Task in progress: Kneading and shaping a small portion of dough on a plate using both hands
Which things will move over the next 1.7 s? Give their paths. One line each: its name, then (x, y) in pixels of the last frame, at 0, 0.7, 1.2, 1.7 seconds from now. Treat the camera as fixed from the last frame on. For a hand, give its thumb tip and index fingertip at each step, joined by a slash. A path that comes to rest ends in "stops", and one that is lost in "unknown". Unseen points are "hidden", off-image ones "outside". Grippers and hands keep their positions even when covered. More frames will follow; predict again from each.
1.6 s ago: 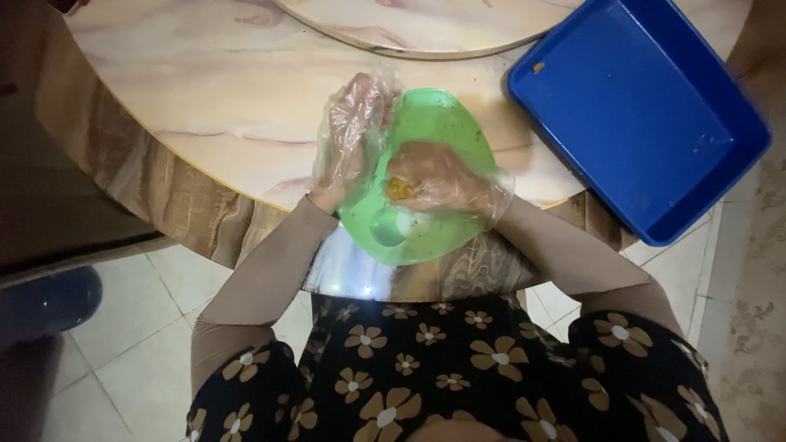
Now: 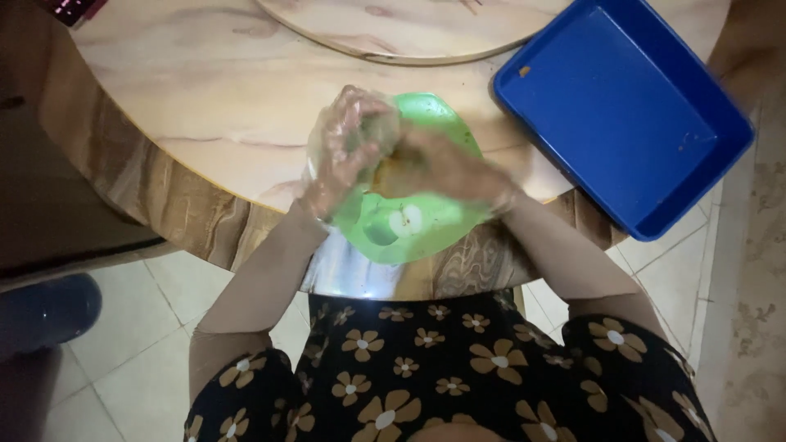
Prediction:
green plastic plate: (409, 178) (408, 178) (398, 179) (390, 183)
small lump of yellow-brown dough: (387, 176) hidden hidden (415, 178)
left hand: (366, 101)/(368, 104) (432, 221)/(441, 177) (424, 190)/(430, 173) (456, 184)/(458, 120)
right hand: (377, 191)/(369, 169) (459, 70)/(435, 90) (420, 105)/(406, 118) (404, 118)/(398, 124)

